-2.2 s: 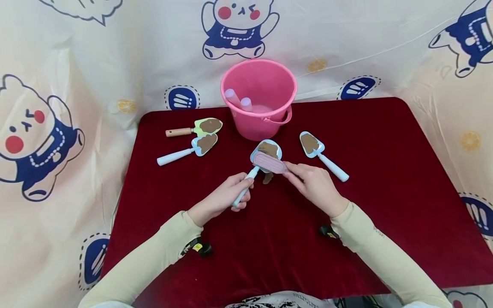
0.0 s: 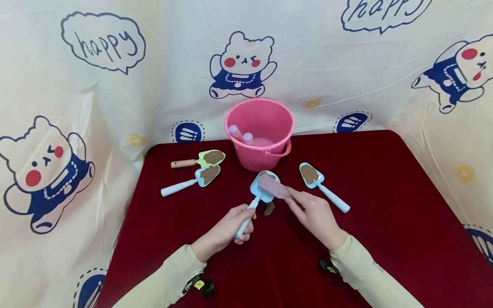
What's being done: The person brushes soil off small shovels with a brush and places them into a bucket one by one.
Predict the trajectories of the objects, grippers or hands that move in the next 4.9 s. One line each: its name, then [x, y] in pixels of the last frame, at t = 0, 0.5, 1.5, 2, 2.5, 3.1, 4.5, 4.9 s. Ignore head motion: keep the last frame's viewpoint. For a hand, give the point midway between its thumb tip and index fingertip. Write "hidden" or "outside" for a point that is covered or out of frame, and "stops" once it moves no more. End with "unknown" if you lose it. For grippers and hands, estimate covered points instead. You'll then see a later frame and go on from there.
light blue square-blade shovel: [257, 199] [258, 202] [248, 205] [238, 197] [246, 201] [254, 206] [250, 188] [248, 159]
pink brush: [277, 188] [279, 190] [283, 191] [284, 191] [287, 191] [284, 190] [288, 195] [291, 194]
left hand: [247, 215] [248, 218] [235, 220] [224, 213] [230, 216] [238, 221] [232, 209] [231, 180]
right hand: [279, 196] [281, 197] [284, 198] [285, 201] [289, 204] [288, 203] [292, 208] [293, 207]

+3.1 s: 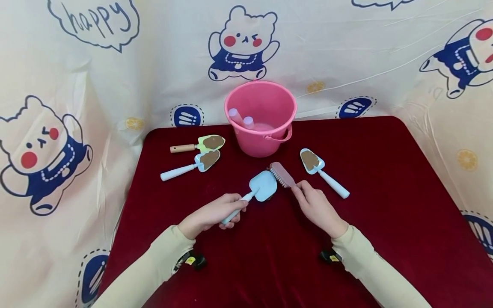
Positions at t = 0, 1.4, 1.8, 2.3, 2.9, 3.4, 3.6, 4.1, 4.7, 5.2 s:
light blue square-blade shovel: [253, 192] [250, 175] [248, 144] [250, 127] [251, 130] [251, 136] [252, 134] [256, 129] stops
pink brush: [284, 177] [288, 182] [291, 181] [292, 183] [291, 182] [291, 179] [290, 179] [290, 185] [296, 188] [297, 189]
left hand: [238, 207] [231, 196] [230, 166] [237, 143] [233, 143] [233, 150] [234, 145] [237, 129] [258, 122] [253, 126]
right hand: [287, 190] [292, 195] [293, 194] [295, 197] [295, 196] [295, 193] [293, 194] [294, 198] [299, 202] [301, 202]

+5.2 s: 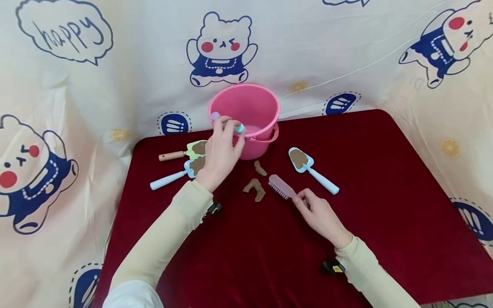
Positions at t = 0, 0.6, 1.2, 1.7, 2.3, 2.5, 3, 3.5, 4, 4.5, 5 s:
pink brush: [283, 188] [304, 179] [329, 159] [334, 159] [332, 160] [330, 161] [321, 161] [314, 163] [297, 169] [273, 177] [258, 184]
light blue pointed shovel: [309, 169] [309, 169] [309, 169] [307, 171] [302, 169] [299, 169] [291, 169] [275, 170] [259, 179] [245, 186] [245, 188]
left hand: [235, 129] [254, 174] [301, 184] [316, 185] [303, 186] [298, 182] [283, 179] [263, 179] [247, 193] [233, 201] [233, 202]
right hand: [288, 201] [307, 193] [332, 175] [339, 174] [336, 176] [335, 176] [327, 176] [319, 179] [302, 182] [279, 188] [262, 195]

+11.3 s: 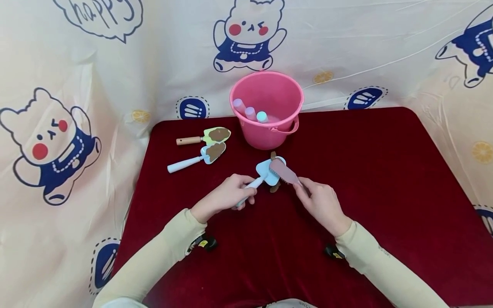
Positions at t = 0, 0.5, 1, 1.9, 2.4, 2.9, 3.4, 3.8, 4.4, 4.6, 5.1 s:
pink brush: [287, 173] [287, 175] [294, 174] [299, 168] [300, 169] [301, 169] [302, 165] [298, 167] [292, 171] stops
light blue pointed shovel: [263, 177] [264, 179] [266, 181] [268, 186] [270, 188] [265, 184] [265, 176] [268, 179] stops
left hand: [250, 190] [251, 192] [252, 193] [254, 196] [255, 199] [251, 195] [248, 186] [250, 187] stops
right hand: [288, 185] [290, 185] [296, 186] [301, 186] [301, 185] [303, 185] [306, 181] [301, 181] [296, 183] stops

